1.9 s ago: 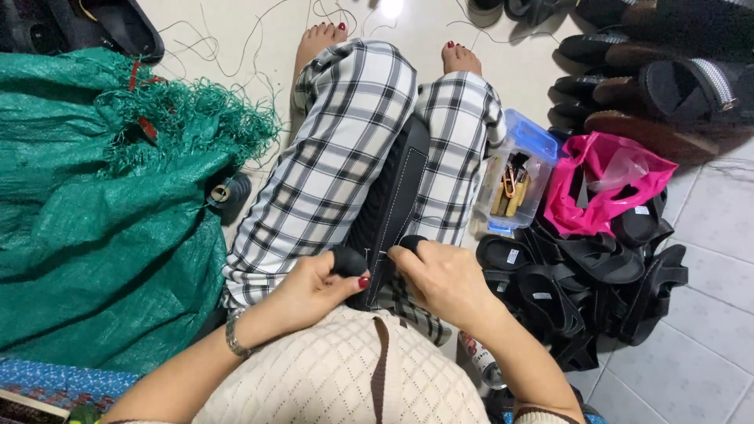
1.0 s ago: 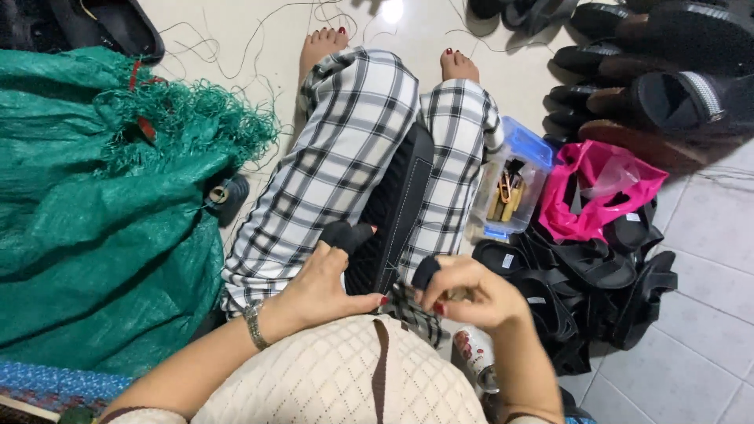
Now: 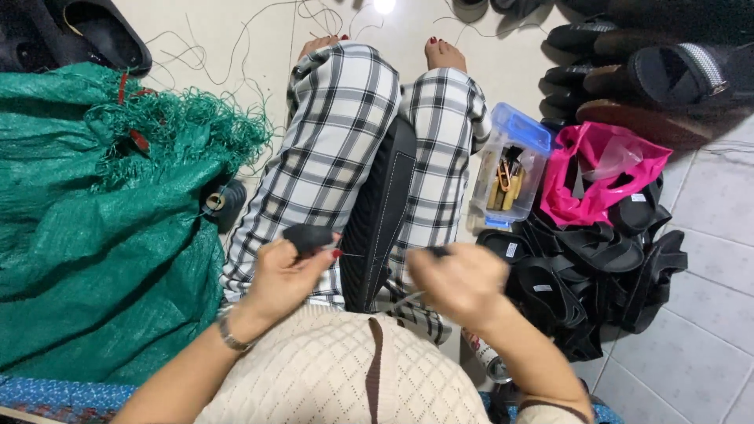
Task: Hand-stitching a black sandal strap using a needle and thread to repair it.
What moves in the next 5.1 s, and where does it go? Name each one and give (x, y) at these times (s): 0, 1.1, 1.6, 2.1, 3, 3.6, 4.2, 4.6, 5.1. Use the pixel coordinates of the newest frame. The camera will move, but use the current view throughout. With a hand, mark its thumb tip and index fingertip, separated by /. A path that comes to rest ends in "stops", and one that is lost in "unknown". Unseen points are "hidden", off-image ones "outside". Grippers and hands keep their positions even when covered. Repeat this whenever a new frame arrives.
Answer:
wooden-handled stitching awl: (429, 289) (431, 252) (523, 234) (452, 269) (425, 265) (415, 257) (419, 277) (429, 267) (411, 275)
thin stitching thread: (357, 256) (379, 262) (361, 253) (359, 253) (355, 252) (354, 263) (372, 259) (377, 257) (366, 251)
left hand: (341, 254)/(333, 246) (319, 313)/(280, 323) (36, 186)/(34, 222) unknown
right hand: (428, 261)/(420, 255) (405, 244)/(407, 253) (508, 228)/(517, 216) (436, 268)/(414, 244) (423, 278)/(390, 244) (396, 266)/(402, 260) (429, 285)/(401, 265) (400, 274)/(400, 270) (412, 268)/(408, 262)

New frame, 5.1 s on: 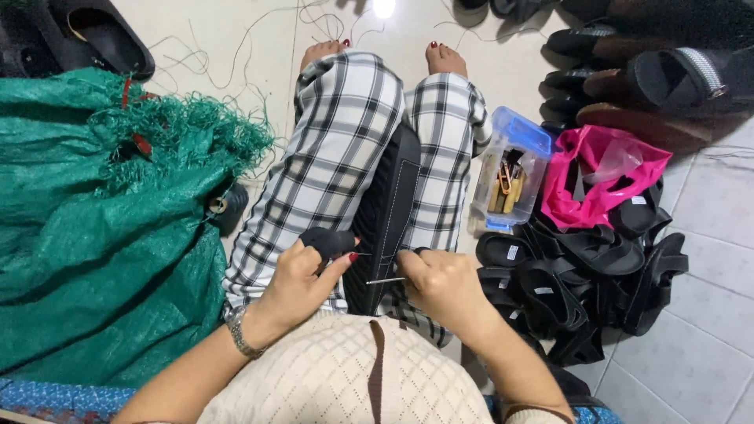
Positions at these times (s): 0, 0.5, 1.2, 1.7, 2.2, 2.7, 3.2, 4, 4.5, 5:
wooden-handled stitching awl: (415, 278) (433, 276) (456, 233) (427, 264) (430, 266) (421, 258) (415, 256) (449, 295) (570, 249) (561, 218)
thin stitching thread: (370, 254) (392, 260) (377, 264) (359, 253) (362, 254) (361, 256) (371, 262) (391, 257) (367, 248) (369, 246)
left hand: (347, 262)/(345, 254) (319, 267)/(296, 256) (312, 306)/(291, 321) (347, 284)/(356, 186) (369, 296)/(377, 205) (353, 267)/(335, 257) (371, 280)/(363, 263) (384, 298)/(365, 222) (271, 222)/(255, 224) (316, 242)/(304, 234)
right hand: (416, 270)/(412, 265) (412, 269)/(412, 242) (430, 230)/(435, 224) (420, 270)/(397, 246) (426, 278)/(398, 243) (403, 267)/(399, 254) (403, 268)/(399, 259) (435, 298)/(427, 291) (543, 223)/(540, 220) (545, 202)/(540, 203)

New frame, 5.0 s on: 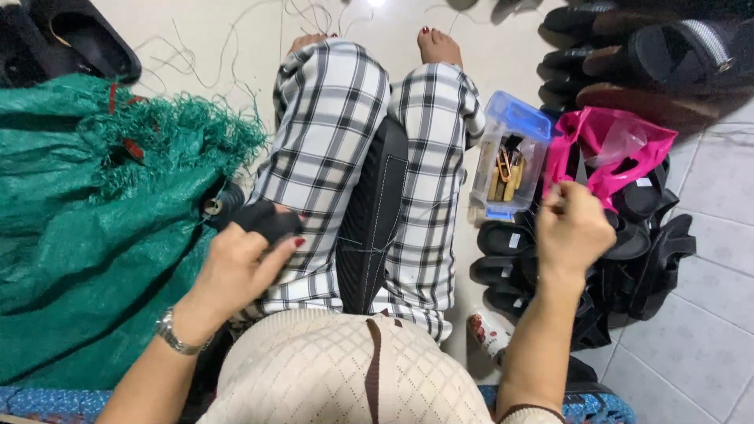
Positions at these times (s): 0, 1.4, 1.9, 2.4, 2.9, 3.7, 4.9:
wooden-handled stitching awl: (561, 212) (475, 207) (423, 254) (422, 254) (416, 247) (458, 273) (609, 237)
left hand: (307, 247)/(296, 240) (307, 290)/(280, 302) (355, 287)/(360, 182) (363, 288)/(375, 191) (341, 289)/(343, 277) (355, 283)/(330, 228) (213, 216)/(190, 208)
right hand: (544, 196)/(539, 197) (444, 209)/(448, 196) (422, 262)/(392, 239) (420, 267)/(390, 236) (398, 254)/(399, 250) (427, 281)/(419, 246) (592, 219)/(598, 194)

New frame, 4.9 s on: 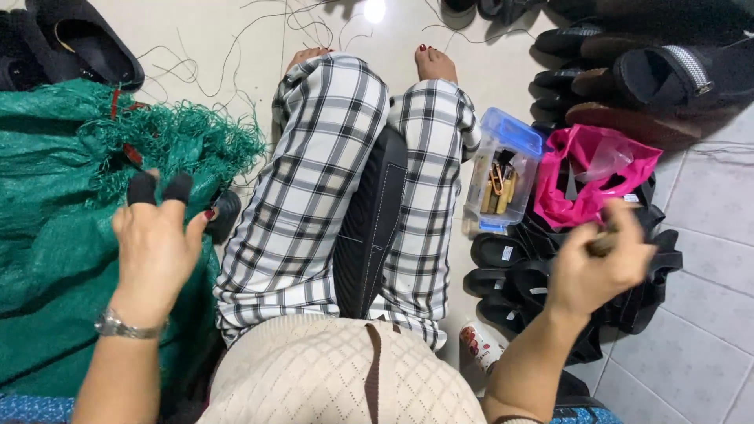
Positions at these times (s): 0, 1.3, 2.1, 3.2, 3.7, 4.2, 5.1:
wooden-handled stitching awl: (601, 245) (427, 252) (420, 251) (490, 274) (426, 255) (484, 261) (440, 239)
thin stitching thread: (362, 241) (350, 244) (350, 243) (386, 246) (391, 246) (367, 241) (379, 243)
left hand: (213, 216)/(190, 207) (249, 202)/(220, 157) (362, 286)/(370, 189) (373, 279)/(344, 223) (386, 283)/(358, 218) (319, 233)/(297, 202) (355, 261)/(313, 263)
right hand: (585, 227)/(591, 203) (418, 262)/(398, 232) (417, 267)/(387, 229) (477, 296)/(454, 259) (409, 252)/(405, 240) (465, 239)/(463, 234) (409, 229)/(403, 238)

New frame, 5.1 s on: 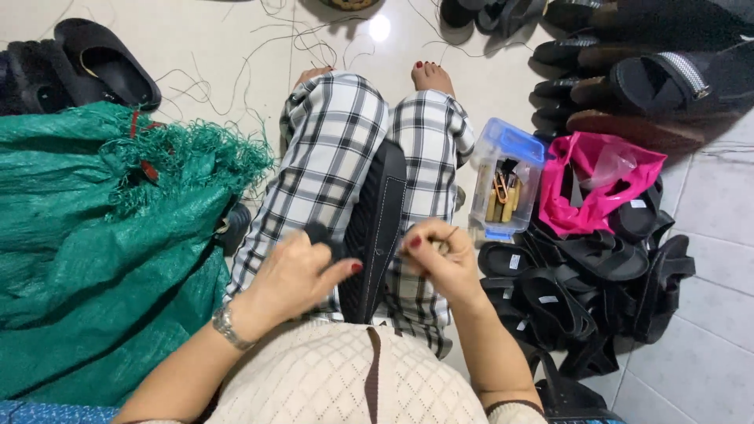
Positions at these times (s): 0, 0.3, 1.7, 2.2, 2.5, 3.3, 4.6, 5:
wooden-handled stitching awl: (439, 246) (477, 212) (420, 250) (416, 249) (464, 282) (418, 265) (429, 266) (461, 273)
thin stitching thread: (382, 252) (377, 255) (354, 246) (368, 246) (384, 247) (372, 242) (388, 247) (387, 248)
left hand: (358, 270)/(318, 273) (300, 296)/(305, 303) (364, 279)/(350, 211) (364, 268)/(364, 244) (372, 278)/(353, 230) (350, 251)/(347, 229) (384, 286)/(367, 218) (384, 286)/(369, 218)
right hand: (409, 238)/(404, 246) (454, 211)/(450, 198) (399, 257)/(392, 237) (402, 250)/(398, 245) (459, 282)/(426, 260) (419, 251)/(408, 242) (414, 261)/(413, 266) (447, 263)/(434, 273)

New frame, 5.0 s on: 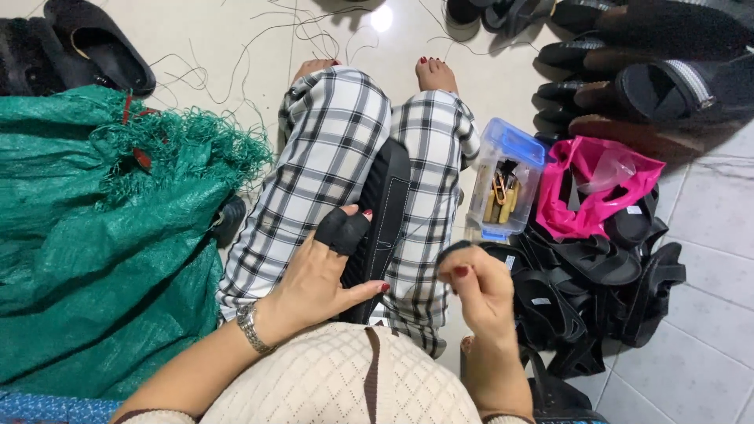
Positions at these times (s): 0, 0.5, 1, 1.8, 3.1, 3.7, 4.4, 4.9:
wooden-handled stitching awl: (462, 276) (416, 262) (476, 266) (435, 266) (436, 235) (427, 248) (423, 244) (429, 250)
thin stitching thread: (388, 247) (383, 248) (380, 245) (375, 241) (385, 250) (358, 243) stops
left hand: (383, 285)/(370, 217) (384, 286)/(372, 216) (348, 265)/(318, 208) (334, 250)/(335, 234) (339, 302)/(303, 312) (360, 280)/(371, 176) (366, 279)/(380, 181) (331, 225)/(329, 195)
right hand: (449, 265)/(434, 274) (398, 256)/(401, 264) (455, 271)/(453, 251) (428, 258)/(417, 244) (436, 205)/(439, 217) (423, 254)/(398, 230) (408, 256)/(389, 227) unknown

